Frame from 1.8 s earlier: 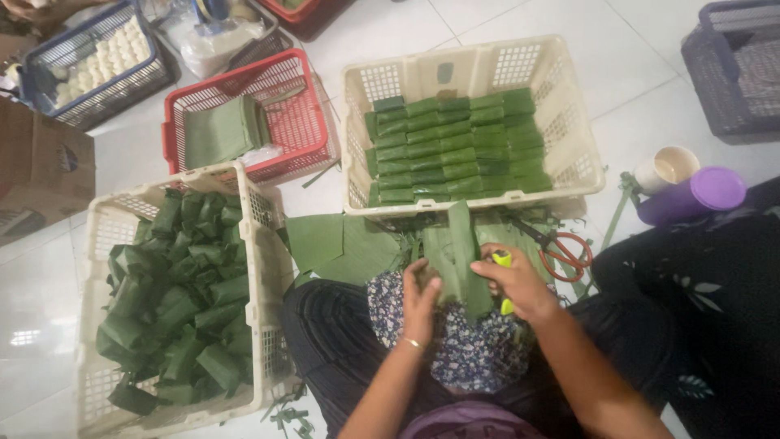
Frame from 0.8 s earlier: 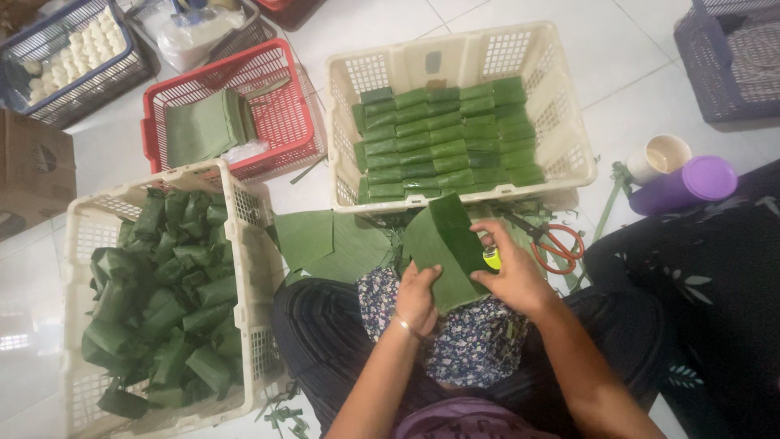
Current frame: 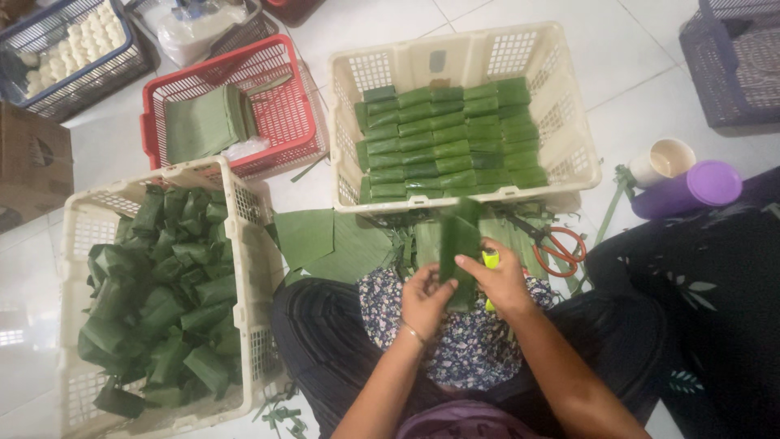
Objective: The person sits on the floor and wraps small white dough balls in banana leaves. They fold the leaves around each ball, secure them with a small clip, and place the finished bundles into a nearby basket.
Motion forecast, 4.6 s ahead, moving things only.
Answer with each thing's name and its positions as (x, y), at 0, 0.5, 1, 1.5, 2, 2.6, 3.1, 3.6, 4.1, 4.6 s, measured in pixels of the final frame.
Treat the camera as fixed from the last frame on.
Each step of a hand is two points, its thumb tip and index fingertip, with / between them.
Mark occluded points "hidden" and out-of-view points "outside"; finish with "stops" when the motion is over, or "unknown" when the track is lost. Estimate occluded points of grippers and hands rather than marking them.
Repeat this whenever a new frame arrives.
yellow stapler: (491, 268) (556, 163) (484, 126) (521, 147) (486, 265) (480, 282) (471, 295) (526, 277) (524, 280) (495, 276)
small leaf-wrapped dough roll: hidden hidden (494, 114) (498, 138) (452, 251) (429, 275) (437, 278) (494, 261) (493, 264) (457, 259)
dark banana leaf piece: (459, 252) (439, 256) (466, 281) (452, 270) (454, 259) (443, 273) (444, 278) (494, 261) (493, 264) (457, 259)
large banana leaf sheet: hidden (463, 234) (463, 234) (463, 234) (463, 234) (463, 234) (463, 234) (463, 234) (460, 248) (454, 264)
left hand: (454, 283)/(450, 264) (429, 277)/(424, 262) (445, 287)/(448, 275) (428, 272)/(420, 266) (419, 257)/(428, 263) (443, 279)/(434, 259) (436, 286)/(422, 262) (456, 263)/(436, 248) (420, 257)/(417, 255) (416, 273)/(428, 242)
right hand: (463, 260)/(466, 251) (531, 159)/(535, 149) (490, 132)/(485, 112) (493, 135)/(507, 134) (454, 269)/(466, 243) (450, 283)/(452, 266) (439, 297)/(450, 277) (497, 266)/(503, 255) (498, 268)/(507, 260) (463, 266)/(476, 249)

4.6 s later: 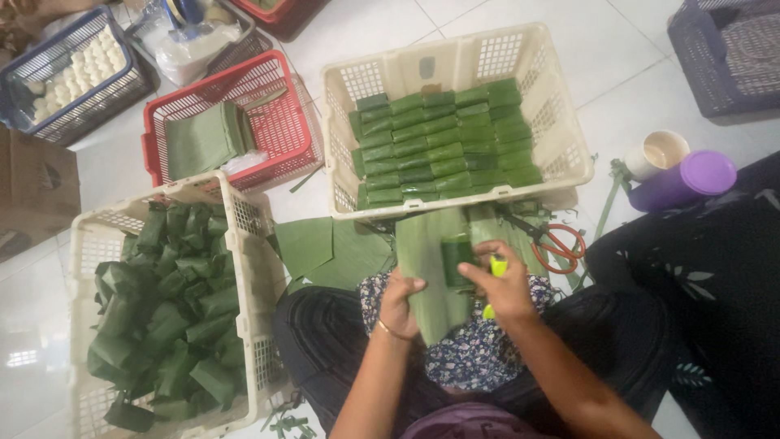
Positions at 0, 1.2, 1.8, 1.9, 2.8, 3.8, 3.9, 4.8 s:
yellow stapler: (496, 278) (482, 280) (494, 295) (508, 283) (488, 262) (506, 288) (504, 284) (513, 273)
small leaf-wrapped dough roll: (457, 262) (445, 267) (449, 288) (452, 296) (463, 314) (474, 349) (465, 334) (467, 308)
large banana leaf sheet: (434, 271) (434, 258) (437, 291) (434, 299) (453, 321) (463, 359) (455, 345) (449, 322)
left hand: (415, 279)/(426, 247) (433, 271)/(428, 242) (452, 284)/(433, 252) (455, 293)/(425, 251) (467, 319)/(449, 275) (475, 348)/(455, 304) (468, 328)/(447, 286) (472, 299)/(464, 265)
right hand: (464, 269)/(476, 252) (449, 284)/(453, 255) (464, 295)/(467, 262) (478, 275)/(474, 254) (464, 281)/(462, 272) (485, 306)/(479, 302) (471, 289)/(469, 285) (478, 254)/(474, 254)

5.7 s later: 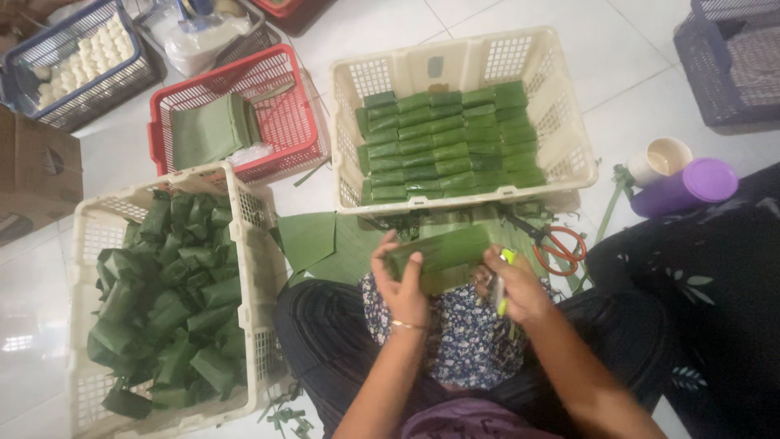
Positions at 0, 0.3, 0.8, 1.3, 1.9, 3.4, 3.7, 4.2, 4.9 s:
yellow stapler: (505, 276) (507, 243) (477, 253) (462, 272) (478, 304) (557, 245) (513, 290) (506, 294) (503, 282)
orange-handled scissors: hidden hidden hidden hidden hidden (534, 241) (484, 277) (478, 282) (486, 268)
small leaf-wrapped dough roll: (439, 256) (460, 273) (459, 299) (459, 299) (464, 307) (431, 290) (432, 296) (428, 299) (440, 269)
large banana leaf sheet: (439, 256) (460, 273) (459, 299) (459, 299) (464, 307) (431, 290) (432, 296) (428, 299) (440, 269)
left hand: (418, 258)/(400, 248) (446, 286)/(448, 268) (430, 264)/(468, 271) (423, 261)/(450, 261) (450, 267)/(462, 259) (426, 271)/(435, 261) (433, 268)/(440, 269) (432, 269)/(444, 269) (447, 281)/(429, 254)
right hand: (488, 249)/(479, 245) (472, 246)/(470, 233) (461, 271)/(452, 263) (447, 280)/(446, 261) (470, 302)/(450, 278) (534, 249)/(554, 252) (488, 311)/(504, 285) (480, 303)/(492, 293) (483, 292)/(486, 278)

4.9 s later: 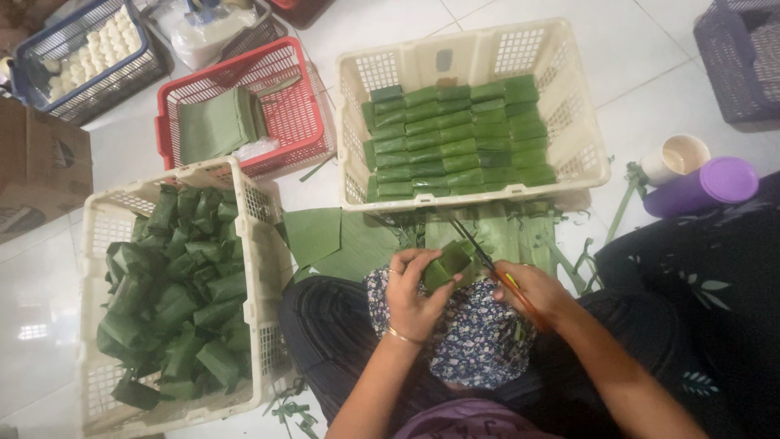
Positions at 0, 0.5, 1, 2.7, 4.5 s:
yellow stapler: (511, 282) (552, 250) (552, 248) (491, 248) (539, 219)
orange-handled scissors: (494, 267) (533, 246) (533, 237) (538, 243) (538, 243)
small leaf-wrapped dough roll: (446, 267) (268, 288) (63, 311) (63, 311) hidden
large banana leaf sheet: (446, 267) (268, 288) (63, 311) (63, 311) hidden
dark banana leaf piece: (313, 235) (313, 235) (316, 233) (457, 236) (519, 195)
left hand: (453, 280)/(436, 253) (214, 260)/(181, 257) (348, 238)/(341, 241) (422, 252)/(424, 231) (145, 292)/(110, 282)
right hand: (490, 291)/(493, 277) (527, 259)/(546, 250) (539, 252)/(546, 228) (467, 239)/(468, 234) (508, 204)/(533, 200)

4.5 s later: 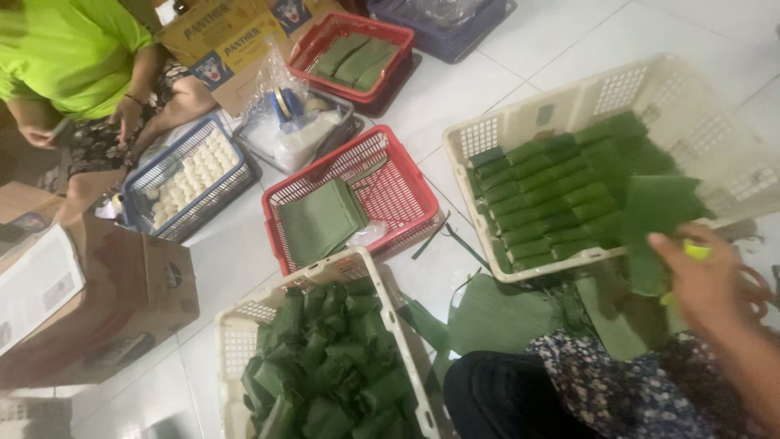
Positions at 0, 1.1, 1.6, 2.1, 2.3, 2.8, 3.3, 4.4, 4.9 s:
yellow stapler: (697, 251) (601, 159) (572, 154) (655, 238) (642, 288) (667, 323) (639, 358) (692, 311) (649, 326)
dark banana leaf piece: (661, 229) (566, 344) (565, 350) (560, 304) (580, 297) (624, 321) (611, 346) (651, 299) (606, 312)
small leaf-wrapped dough roll: hidden hidden (583, 153) (609, 221) (594, 275) (593, 313) (594, 343) (648, 299) (596, 312)
large banana leaf sheet: (615, 315) (615, 315) (615, 315) (615, 315) (615, 315) (615, 315) (615, 315) (576, 309) (599, 323)
left hand: (266, 407)/(230, 402) (539, 350)/(530, 344) (527, 340)/(520, 332) (526, 314)/(519, 305) (557, 297)/(555, 294) (619, 317)/(596, 291) (595, 349)/(565, 318) (531, 308)/(523, 307) (570, 323)/(566, 299)
right hand: (654, 240)/(676, 232) (606, 164)/(603, 155) (580, 160)/(585, 140) (625, 229)/(623, 217) (610, 291)/(607, 258) (629, 328)/(617, 310) (612, 365)/(607, 334) (653, 301)/(659, 288) (606, 322)/(611, 299)

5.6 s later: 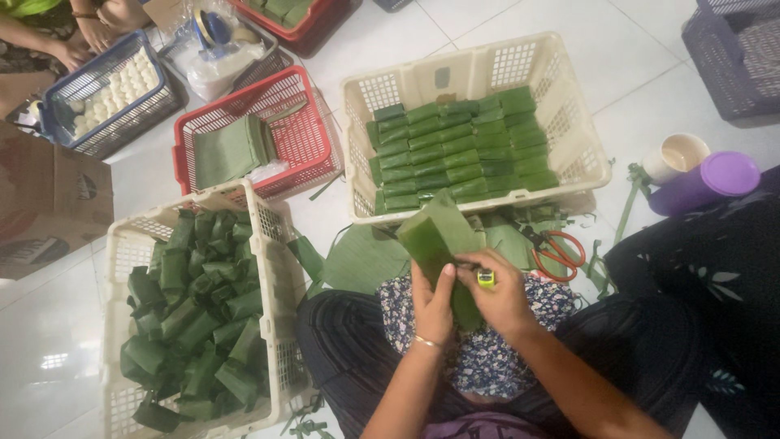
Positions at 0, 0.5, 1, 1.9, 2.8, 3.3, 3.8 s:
yellow stapler: (485, 279) (491, 292) (511, 280) (493, 278) (513, 270) (512, 251) (521, 265)
small leaf-wrapped dough roll: (446, 268) (459, 271) (475, 314) (478, 316) (481, 312) (487, 312) (465, 283)
large banana leaf sheet: (444, 254) (458, 270) (475, 313) (478, 316) (481, 312) (487, 311) (465, 283)
left hand: (447, 267)/(429, 240) (459, 274)/(451, 258) (479, 305)/(469, 275) (467, 294)/(450, 262) (488, 293)/(481, 264) (497, 293)/(478, 253) (450, 295)/(454, 279)
right hand: (456, 277)/(458, 255) (466, 287)/(472, 261) (481, 269)/(479, 263) (473, 279)/(471, 264) (511, 252)/(500, 260) (493, 229)/(493, 245) (487, 264)/(485, 255)

